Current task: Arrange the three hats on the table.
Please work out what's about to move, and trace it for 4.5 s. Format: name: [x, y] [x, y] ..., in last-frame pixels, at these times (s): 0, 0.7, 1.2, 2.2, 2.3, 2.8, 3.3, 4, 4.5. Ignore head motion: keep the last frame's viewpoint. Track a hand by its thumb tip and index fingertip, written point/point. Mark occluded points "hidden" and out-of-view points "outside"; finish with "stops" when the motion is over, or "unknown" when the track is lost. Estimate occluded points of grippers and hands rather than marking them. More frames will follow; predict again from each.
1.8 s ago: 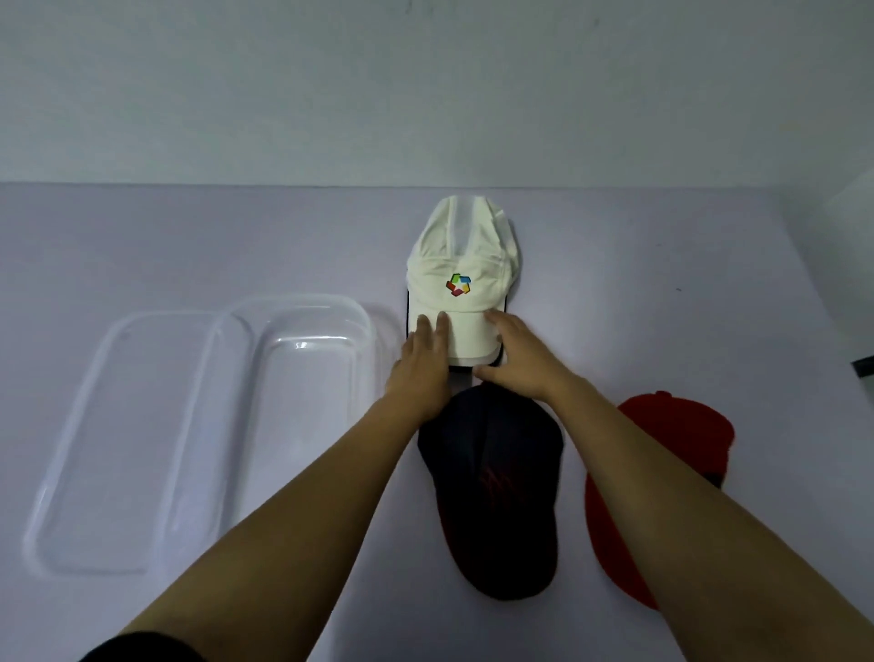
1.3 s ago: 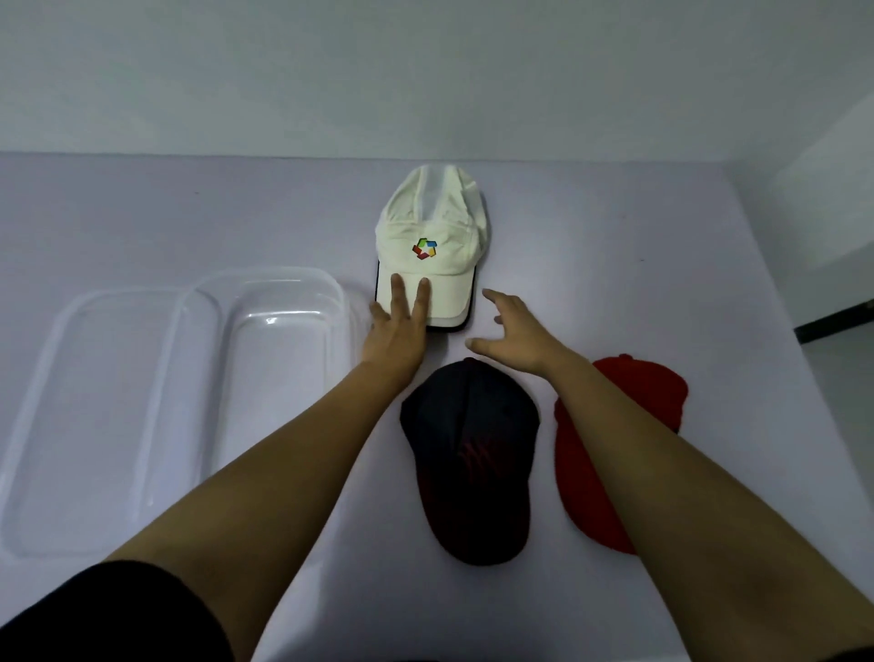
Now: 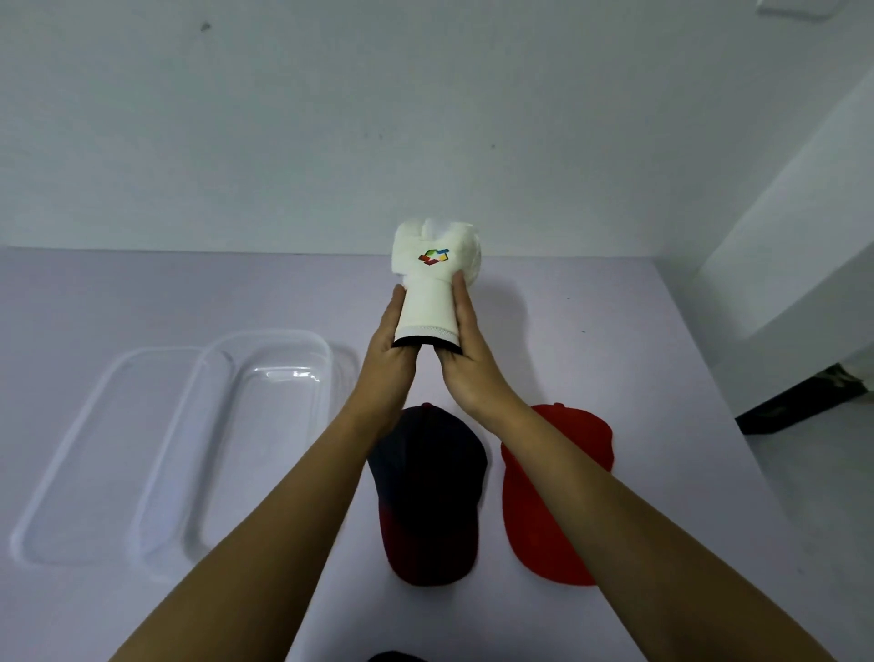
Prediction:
white cap with colorful star logo: [433, 273] [403, 309] [401, 329] [403, 320] [412, 315] [419, 298] [423, 338] [424, 347] [422, 346]
left hand: [422, 308]/[428, 277] [374, 258]/[388, 253] [381, 254]/[386, 282] [365, 230]/[372, 263] [357, 239]/[371, 259] [388, 302]/[410, 305] [424, 339]/[407, 343] [404, 315]/[408, 310] [406, 303]/[409, 309]
right hand: [427, 340]/[452, 279] [420, 379]/[409, 312] [426, 273]/[425, 247] [435, 318]/[426, 287] [443, 318]/[443, 283] [440, 306]/[431, 297] [434, 349]/[444, 335] [440, 320]/[443, 301] [444, 311]/[446, 317]

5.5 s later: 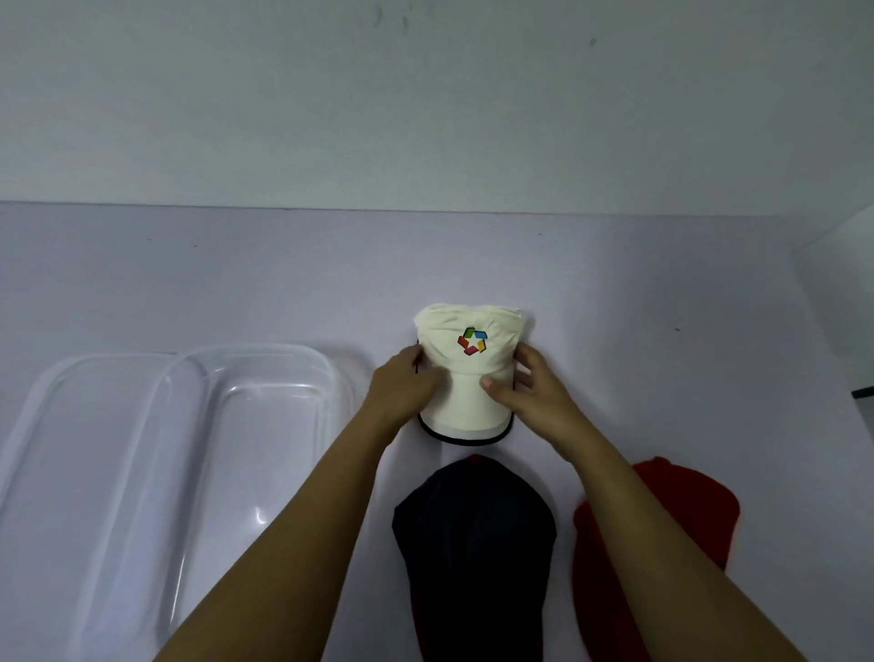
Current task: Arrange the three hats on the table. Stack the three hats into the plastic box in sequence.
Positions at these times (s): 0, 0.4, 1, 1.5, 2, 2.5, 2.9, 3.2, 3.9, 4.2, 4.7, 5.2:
navy cap with dark red brim: [477, 566] [477, 566] [477, 566] [472, 557] [470, 564] [464, 561] [486, 575] [448, 605] [195, 557] [255, 534] [242, 551] [225, 583]
left hand: [432, 367]/[437, 362] [452, 383]/[449, 357] [412, 462]/[382, 412] [457, 584]/[412, 512] [432, 578]/[402, 527] [430, 577]/[412, 557] [449, 621]/[465, 584] [381, 657]/[403, 581] [126, 575]/[173, 548] [194, 538]/[224, 531] [262, 586]/[187, 500] [294, 588]/[211, 506]
right hand: [484, 378]/[506, 340] [472, 401]/[489, 344] [530, 456]/[559, 405] [472, 591]/[553, 502] [489, 600]/[490, 536] [482, 617]/[476, 553] [529, 661]/[508, 552] outside/[472, 573] [288, 615]/[333, 557] [301, 635]/[330, 566] [300, 635]/[324, 571] [432, 630]/[450, 566]

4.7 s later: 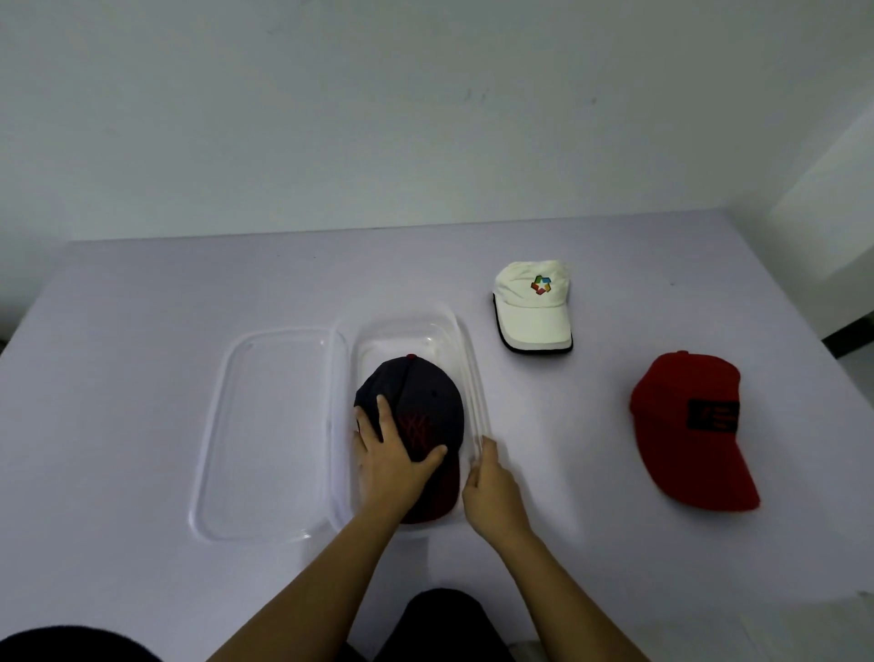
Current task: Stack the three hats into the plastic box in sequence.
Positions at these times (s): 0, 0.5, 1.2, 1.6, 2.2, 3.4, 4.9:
navy cap with dark red brim: [417, 430] [413, 448] stops
red cap with black patch: [692, 429] [692, 429] [684, 432] [692, 438] [542, 358] [396, 325] [406, 354]
left hand: [440, 443]/[376, 397] [499, 387]/[447, 345] [703, 414]/[649, 395] [692, 403]/[674, 384] [500, 304]/[517, 303] [316, 255]/[346, 253] [351, 323]/[377, 323]
right hand: [475, 466]/[477, 434] [572, 426]/[570, 401] [715, 438]/[730, 402] [738, 444]/[726, 402] [573, 373]/[597, 294] [466, 256]/[434, 257] [438, 326]/[460, 299]

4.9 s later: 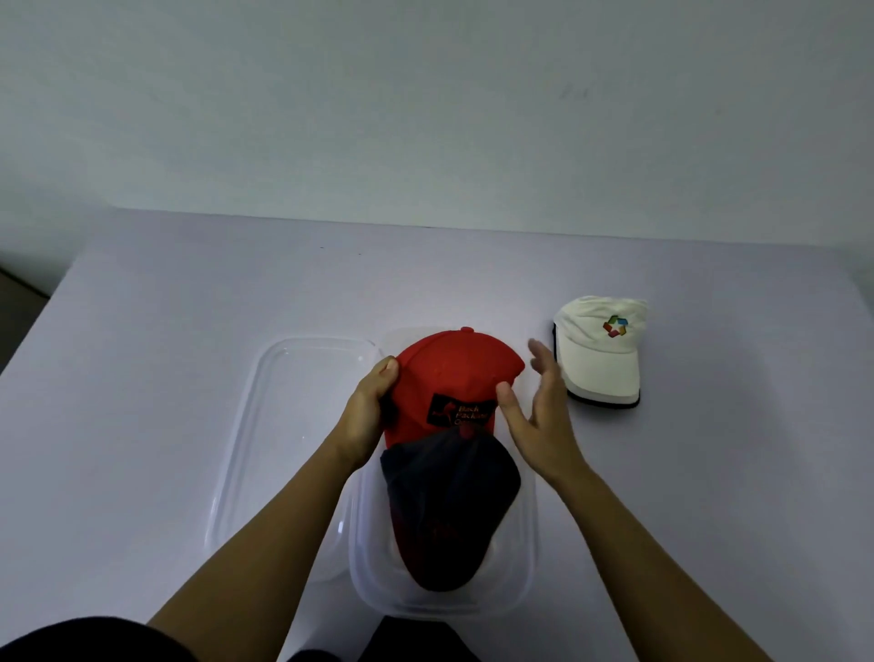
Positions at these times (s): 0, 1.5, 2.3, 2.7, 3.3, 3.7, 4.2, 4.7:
white cap with colorful star logo: [601, 348] [601, 348] [601, 348] [601, 348] [603, 354] [621, 363] [582, 339] [430, 254]
red cap with black patch: [451, 389] [442, 391] [448, 389] [400, 398] stops
left hand: [397, 360]/[425, 361] [432, 413]/[418, 374] [428, 405]/[420, 356] [529, 334]/[514, 293] [611, 310]/[588, 311] [610, 313]/[596, 325] [597, 317]/[554, 300] [419, 237]/[411, 212]
right hand: [498, 382]/[525, 346] [460, 409]/[471, 378] [471, 410]/[473, 366] [618, 369]/[623, 349] [637, 374]/[650, 373] [652, 374]/[631, 365] [623, 352]/[597, 320] [460, 376]/[484, 353]

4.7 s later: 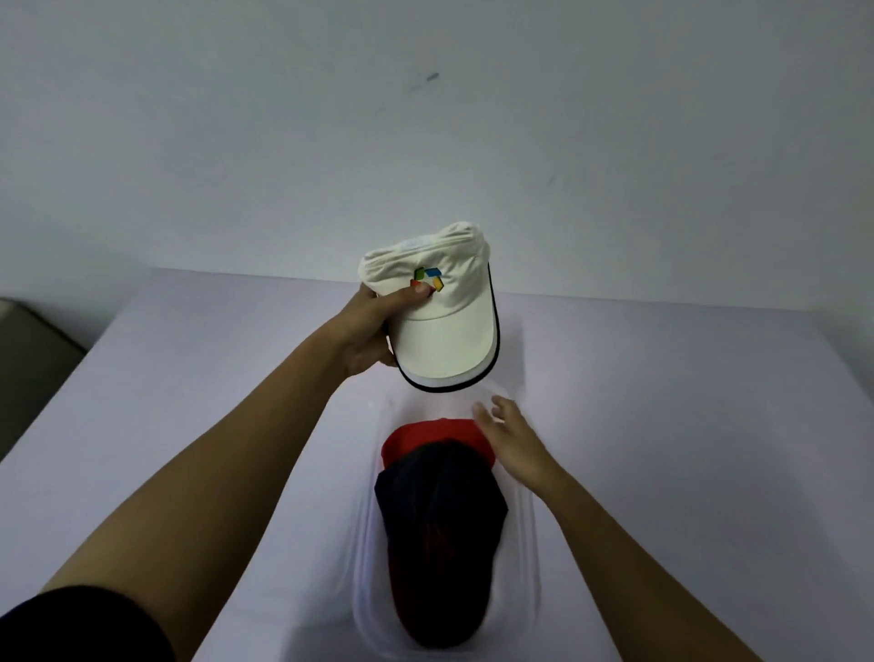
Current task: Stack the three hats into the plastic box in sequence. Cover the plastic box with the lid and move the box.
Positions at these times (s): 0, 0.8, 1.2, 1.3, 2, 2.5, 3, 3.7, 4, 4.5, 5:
white cap with colorful star logo: [440, 307] [450, 360] [450, 388] [452, 388] [451, 406] [448, 403] stops
left hand: [431, 292]/[424, 273] [450, 370]/[428, 340] [445, 406]/[428, 380] [445, 405]/[430, 378] [433, 403]/[413, 392] [431, 402]/[414, 413] [426, 413]/[420, 411] [408, 414]/[403, 404] [421, 412]/[420, 437] [325, 431]/[284, 420] [276, 475]/[218, 478]
right hand: [465, 416]/[486, 398] [433, 480]/[442, 417] [475, 414]/[474, 398] [502, 386]/[500, 364] [471, 398]/[480, 393] [471, 402]/[477, 407] [475, 424]/[472, 424] [485, 414]/[482, 413] [477, 415]/[469, 429] [448, 477]/[461, 435] [408, 531]/[443, 466]

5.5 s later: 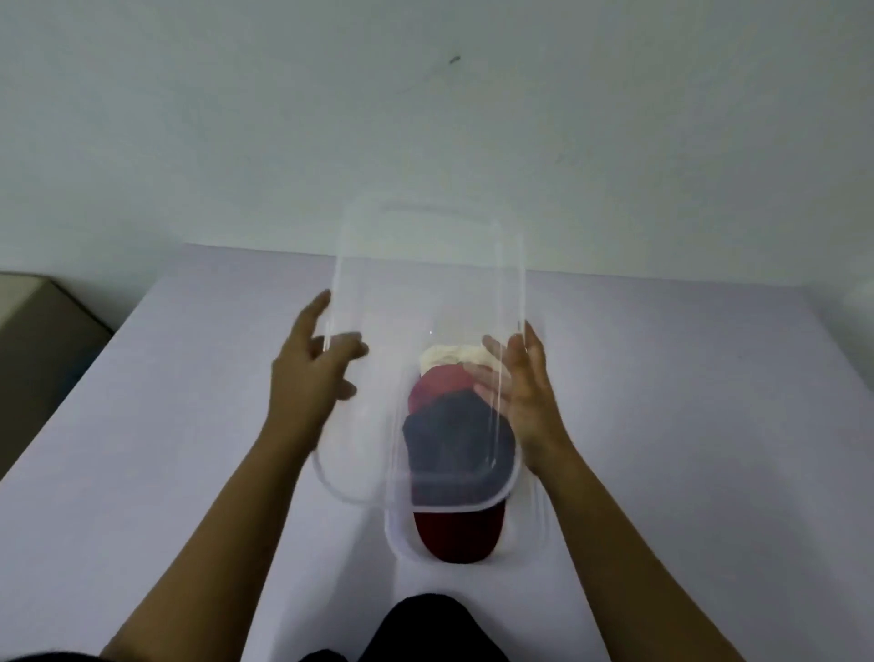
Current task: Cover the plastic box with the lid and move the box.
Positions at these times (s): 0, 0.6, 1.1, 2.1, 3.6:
white cap with colorful star logo: [453, 356] [453, 356] [453, 356] [463, 358] [493, 247]
navy cap with dark red brim: [459, 467] [459, 467] [459, 467] [463, 467] [494, 313]
red cap with black patch: [445, 381] [445, 381] [445, 381] [461, 381] [494, 256]
clear plastic lid: [425, 355] [467, 447] [466, 448] [466, 441] [496, 292]
clear plastic box: [464, 457] [464, 457] [464, 457] [465, 456] [492, 315]
left hand: [352, 338]/[323, 286] [418, 413]/[403, 386] [416, 415]/[401, 389] [423, 447]/[386, 427] [460, 296]/[426, 287]
right hand: [503, 341]/[515, 320] [519, 430]/[539, 408] [520, 426]/[538, 405] [521, 452]/[546, 436] [542, 303]/[562, 305]

